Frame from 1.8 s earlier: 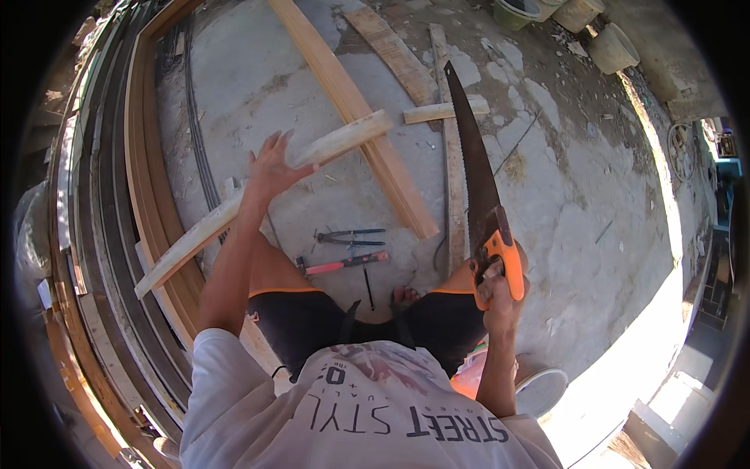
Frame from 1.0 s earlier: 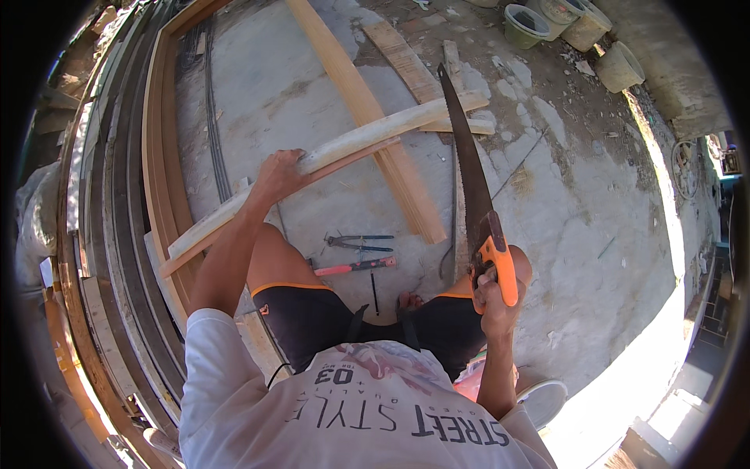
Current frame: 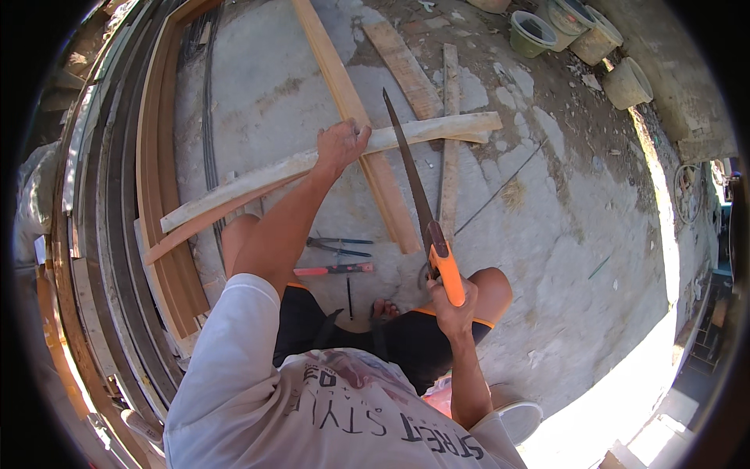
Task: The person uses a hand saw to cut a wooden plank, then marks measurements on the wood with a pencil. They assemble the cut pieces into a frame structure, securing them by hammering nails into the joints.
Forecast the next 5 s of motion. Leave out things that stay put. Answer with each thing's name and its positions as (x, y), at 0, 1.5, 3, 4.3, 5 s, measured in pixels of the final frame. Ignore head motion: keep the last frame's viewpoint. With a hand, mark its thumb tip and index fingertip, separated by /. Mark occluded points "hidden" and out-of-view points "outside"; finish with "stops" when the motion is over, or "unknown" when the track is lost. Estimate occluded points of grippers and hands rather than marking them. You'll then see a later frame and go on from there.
hand saw with orange handle: (423, 209) (428, 221) (421, 176) (438, 224) (413, 151)
left hand: (369, 132)/(353, 134) (389, 132)/(358, 140) (373, 128)/(361, 139) stops
right hand: (431, 283)/(435, 292) (440, 298)/(442, 306) (445, 251)/(445, 255) (458, 297)/(458, 303) (434, 221)/(437, 231)

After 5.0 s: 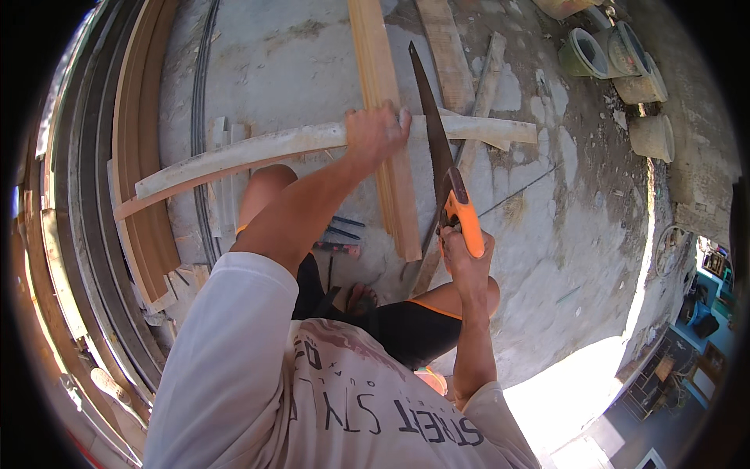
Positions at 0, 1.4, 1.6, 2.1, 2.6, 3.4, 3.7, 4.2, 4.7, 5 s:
hand saw with orange handle: (443, 158) (453, 226) (442, 176) (441, 169) (448, 197) (444, 206) (449, 197) (476, 221) (505, 253) (484, 241)
long whitish wooden plank: (321, 137) (321, 137) (318, 136) (318, 136) (319, 137) (317, 135) (318, 136) (275, 145) (297, 142) (274, 145)
right hand: (445, 242)/(445, 252) (460, 307)/(456, 306) (456, 249)/(452, 262) (453, 242)/(450, 253) (460, 274)/(458, 281) (458, 289)/(457, 297) (465, 289)/(463, 295) (479, 305)/(476, 311) (476, 297)/(483, 296) (448, 296)/(454, 290)

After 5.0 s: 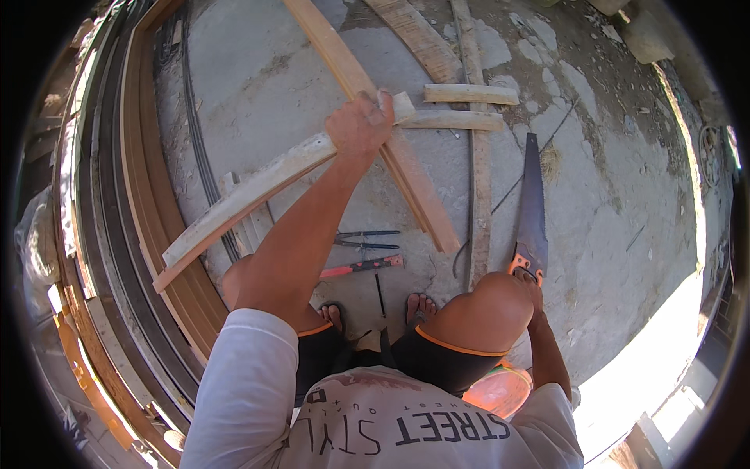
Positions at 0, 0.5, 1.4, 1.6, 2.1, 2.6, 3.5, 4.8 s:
hand saw with orange handle: (532, 213) (525, 212) hidden hidden (522, 230) (522, 230) (522, 230) (531, 216)
long whitish wooden plank: (275, 176) (263, 177) (233, 387) (267, 384) (254, 366) hidden hidden hidden
short whitish wood piece: (451, 120) (451, 120) (451, 120) (451, 120) (451, 120) (451, 120) (430, 191) (295, 201)
left hand: (387, 96)/(368, 110) (348, 143)/(341, 128) (229, 365)/(214, 362) (263, 363)/(247, 359) (245, 369)/(233, 370) (176, 350)/(165, 351) (308, 266)/(302, 213) (338, 203)/(330, 168)
right hand: (511, 284)/(516, 275) (530, 242)/(535, 227) (435, 164)/(436, 138) (433, 169)/(432, 144) (504, 172)/(514, 150) (496, 154)/(506, 137) (441, 237)/(462, 191) (497, 281)/(513, 271)

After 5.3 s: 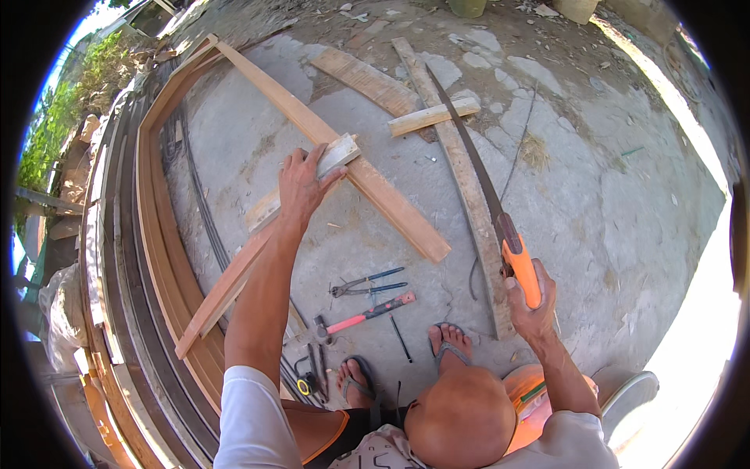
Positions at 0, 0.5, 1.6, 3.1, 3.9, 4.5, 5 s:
hand saw with orange handle: (492, 202) (418, 218) (427, 215) (542, 218) (537, 223) stops
short whitish wood piece: (302, 183) (303, 181) (301, 183) (270, 188) (300, 264) (291, 253) (298, 246)
left hand: (342, 170)/(323, 146) (341, 172)/(314, 162) (350, 169)/(320, 164) (229, 144)/(259, 144) (251, 229)/(273, 209) (238, 229)/(266, 207) (249, 221)/(265, 211)
right hand: (507, 279)/(514, 271) (459, 295)/(465, 289) (474, 279)/(475, 273) (537, 290)/(548, 282) (328, 343)/(337, 316) (377, 278)/(369, 291) (396, 274)/(378, 302)

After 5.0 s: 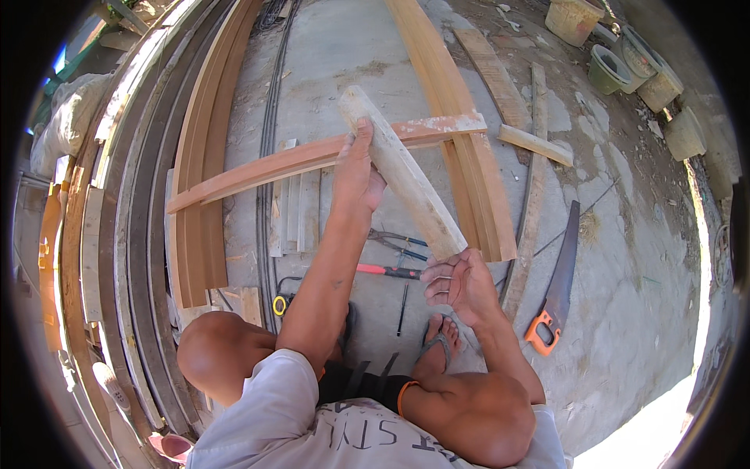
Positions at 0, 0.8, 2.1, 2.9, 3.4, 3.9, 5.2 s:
short whitish wood piece: (404, 171) (432, 209) (475, 205) (320, 162) (220, 176) (326, 94) (426, 79)
dark pencil: (402, 310) (402, 310) (402, 310) (402, 310) (399, 301) (546, 222) (501, 93)
left hand: (364, 118)/(372, 121) (413, 157)/(416, 156) (485, 192)/(461, 173) (353, 110)/(333, 69) (200, 149)/(218, 154) (311, 71)/(324, 80) (434, 74)/(423, 75)
right hand: (461, 249)/(429, 265) (461, 284)/(469, 271) (478, 284)/(495, 272) (434, 314)/(427, 304) (423, 306)/(423, 302) (545, 242)/(548, 251) (500, 89)/(493, 87)

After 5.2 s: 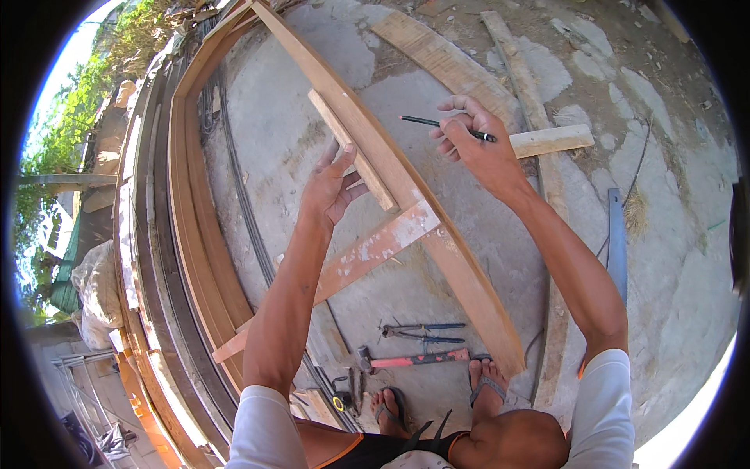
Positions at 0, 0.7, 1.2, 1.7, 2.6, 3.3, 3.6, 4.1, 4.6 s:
short whitish wood piece: (353, 149) (354, 151) (353, 151) (355, 151) (240, 303) (329, 376) (312, 361) (306, 341) (299, 348)
dark pencil: (448, 128) (348, 80) (408, 131) (450, 180) (484, 244) (477, 242) (483, 236) (486, 230) (487, 228)
left hand: (354, 145)/(350, 138) (356, 145)/(354, 140) (353, 144)/(355, 142) (353, 145)/(353, 141) (223, 293)/(254, 278) (323, 379)/(331, 372) (310, 365)/(314, 360) (303, 343)/(307, 340) (308, 394)/(307, 386)
right hand: (443, 123)/(435, 118) (346, 82)/(346, 81) (403, 130)/(398, 132) (447, 180)/(441, 181) (466, 245)/(481, 209) (462, 244)/(482, 202) (466, 238)/(490, 194) (473, 230)/(491, 188) (472, 230)/(494, 182)

